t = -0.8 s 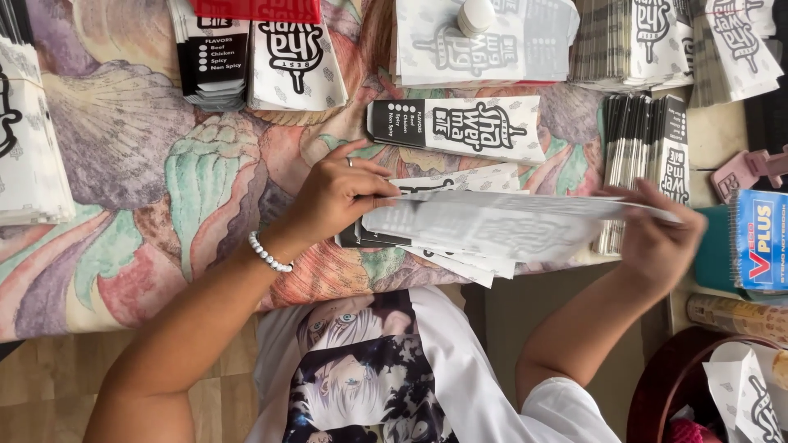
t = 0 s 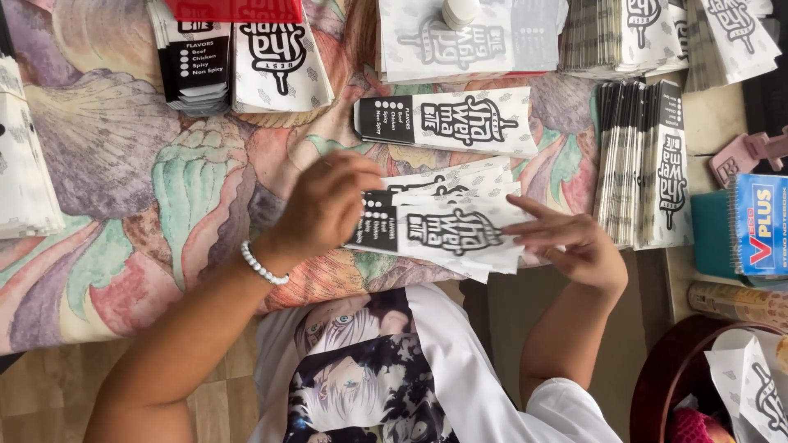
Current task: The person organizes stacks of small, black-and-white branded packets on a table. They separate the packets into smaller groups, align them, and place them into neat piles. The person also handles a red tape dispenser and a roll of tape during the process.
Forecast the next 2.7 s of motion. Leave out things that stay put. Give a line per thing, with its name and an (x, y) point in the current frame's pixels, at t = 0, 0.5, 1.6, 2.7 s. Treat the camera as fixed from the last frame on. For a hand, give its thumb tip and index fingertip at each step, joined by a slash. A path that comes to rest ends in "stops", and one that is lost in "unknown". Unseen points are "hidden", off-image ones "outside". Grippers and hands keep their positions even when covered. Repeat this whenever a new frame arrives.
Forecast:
black-and-white shawarma packet: (433, 230) (421, 217) (421, 217) hidden
black-and-white shawarma packet: (671, 166) (669, 163) (499, 197) (440, 206)
left hand: (364, 186)/(383, 191) (404, 260)/(425, 204) (384, 221)/(388, 154) (368, 180)/(354, 173)
right hand: (525, 254)/(515, 242) (609, 194)/(658, 182) (559, 217)/(581, 214) (532, 190)/(546, 182)

